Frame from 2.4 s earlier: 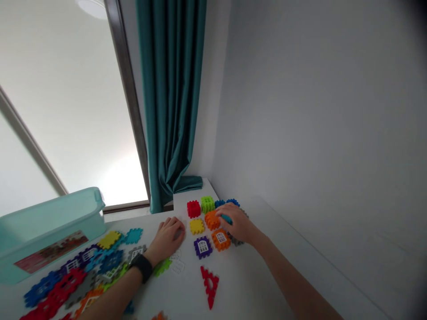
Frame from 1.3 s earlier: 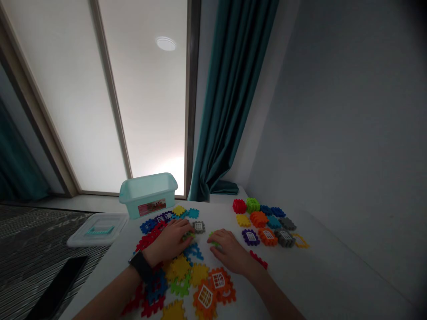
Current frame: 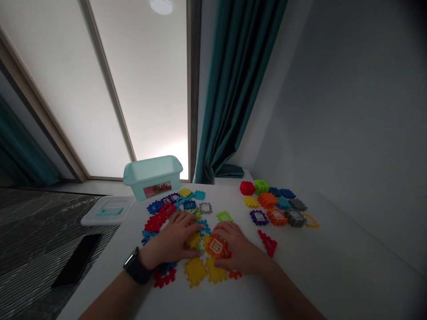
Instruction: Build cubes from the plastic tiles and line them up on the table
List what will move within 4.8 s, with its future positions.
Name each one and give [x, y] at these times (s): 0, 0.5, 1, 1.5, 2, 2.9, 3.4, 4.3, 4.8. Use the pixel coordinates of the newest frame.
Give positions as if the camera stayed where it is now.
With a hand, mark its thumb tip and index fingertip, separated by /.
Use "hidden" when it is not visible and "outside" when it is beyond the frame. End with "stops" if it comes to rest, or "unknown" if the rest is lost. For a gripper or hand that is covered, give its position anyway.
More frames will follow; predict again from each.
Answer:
small yellow square tile: [193, 240] [195, 235] [202, 226] [210, 232] [210, 230] [209, 227] [211, 229] stops
orange tile with white window: [217, 247] [218, 232] [218, 232] hidden hidden [220, 234] [220, 234] hidden hidden
left hand: [199, 258]/[205, 230] [193, 248]/[201, 230] [200, 238]/[203, 219] [208, 247]/[210, 222] [208, 241]/[207, 224] [207, 224]/[202, 221] [204, 239]/[203, 220] [205, 241]/[204, 225] [202, 240]/[205, 224]
right hand: [216, 265]/[210, 240] [218, 242]/[213, 228] [219, 237]/[214, 228] [222, 235]/[215, 234] [222, 234]/[217, 236] [218, 237]/[213, 225] [220, 239]/[214, 229] [217, 241]/[213, 226] [217, 243]/[213, 234]

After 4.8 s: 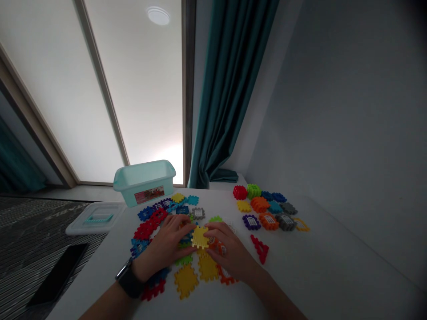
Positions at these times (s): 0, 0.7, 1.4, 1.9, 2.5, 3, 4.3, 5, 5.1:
small yellow square tile: [200, 237] [199, 231] [201, 240] [201, 236] [204, 239] [201, 242] [202, 233] [205, 232] [207, 231]
left hand: [194, 247]/[196, 229] [190, 237]/[194, 228] [189, 238]/[197, 230] [193, 248]/[197, 228] [197, 238]/[199, 243] [195, 230]/[191, 243] [192, 245]/[196, 227] [196, 244]/[198, 226] [198, 242]/[200, 225]
right hand: [209, 249]/[204, 240] [209, 242]/[204, 234] [212, 249]/[202, 231] [213, 246]/[204, 232] [214, 238]/[211, 241] [207, 237]/[204, 232] [210, 243]/[208, 237] [217, 240]/[211, 237] [219, 240]/[214, 236]

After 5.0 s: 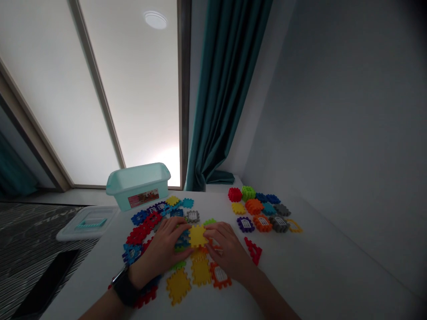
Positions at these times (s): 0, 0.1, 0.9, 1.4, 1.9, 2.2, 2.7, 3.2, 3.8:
small yellow square tile: [197, 236] [199, 235] [231, 219] [234, 208] [239, 206] stops
left hand: [189, 248]/[191, 230] [191, 246]/[193, 229] [220, 223]/[223, 214] [230, 210]/[230, 206] [234, 208]/[234, 203] [234, 208]/[234, 204] [234, 208]/[234, 204] [234, 210]/[234, 204] [221, 210]/[222, 210]
right hand: [210, 244]/[204, 241] [212, 243]/[207, 240] [244, 225]/[239, 222] [269, 219]/[264, 215] [270, 220]/[263, 216] [269, 221]/[263, 216] [268, 221]/[262, 217] [267, 221]/[262, 218] [253, 229]/[246, 226]

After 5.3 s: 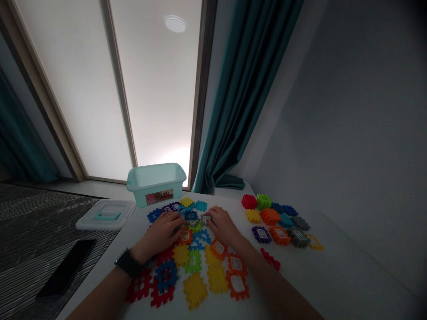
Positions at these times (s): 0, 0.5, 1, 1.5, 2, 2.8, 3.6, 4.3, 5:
small turquoise square tile: [201, 205] [200, 205] [203, 209] [202, 239] [207, 242] [208, 240] [211, 243] [207, 238] [207, 238]
left hand: [182, 229]/[186, 228] [182, 229]/[186, 229] [183, 229]/[188, 225] [196, 254]/[198, 234] [199, 254]/[200, 240] [200, 252]/[201, 238] [202, 254]/[205, 233] [202, 250]/[203, 231] [199, 250]/[205, 231]
right hand: [209, 220]/[204, 217] [204, 210]/[203, 209] [208, 215]/[205, 210] [215, 254]/[208, 245] [217, 258]/[212, 242] [221, 250]/[215, 250] [219, 238]/[218, 243] [220, 249]/[214, 240] [219, 249]/[214, 246]

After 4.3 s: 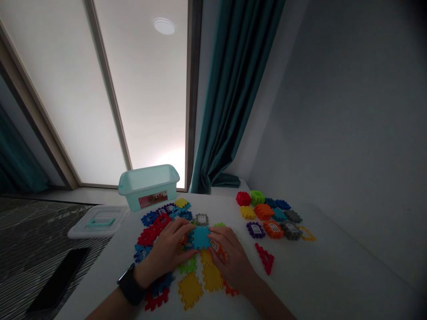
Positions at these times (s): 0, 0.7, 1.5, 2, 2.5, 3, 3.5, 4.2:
small turquoise square tile: [201, 237] [200, 237] [203, 243] [202, 243] [200, 239] [211, 237] [243, 240] [287, 227]
left hand: [196, 249]/[196, 231] [193, 249]/[197, 230] [197, 238]/[191, 250] [198, 249]/[195, 248] [194, 251]/[194, 234] [209, 250]/[202, 232] [238, 250]/[234, 233] [267, 234]/[267, 229]
right hand: [213, 247]/[206, 239] [212, 247]/[207, 245] [212, 237]/[213, 247] [215, 246]/[209, 247] [208, 252]/[206, 245] [214, 247]/[213, 241] [255, 253]/[247, 245] [298, 237]/[293, 233]

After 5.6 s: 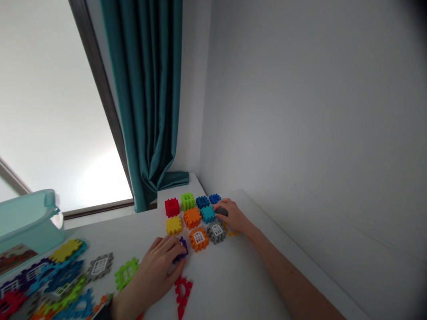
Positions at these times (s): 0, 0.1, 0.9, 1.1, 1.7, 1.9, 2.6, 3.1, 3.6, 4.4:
lime green tile with cutouts: [127, 273] [127, 273] [127, 273] [127, 273] [127, 273] [127, 273] [127, 273] [126, 274] [123, 272] outside
left hand: [181, 258]/[187, 258] [181, 258]/[187, 258] [182, 259]/[187, 259] [182, 259]/[187, 258] [165, 258]/[170, 252] [140, 271]/[146, 266] outside outside outside outside
right hand: [216, 215]/[213, 212] [216, 216]/[213, 212] [217, 215]/[213, 213] [217, 215]/[213, 214] [194, 250]/[187, 247] [180, 265]/[172, 260] [132, 288]/[122, 279] [130, 285]/[127, 276] [128, 285]/[121, 270] outside

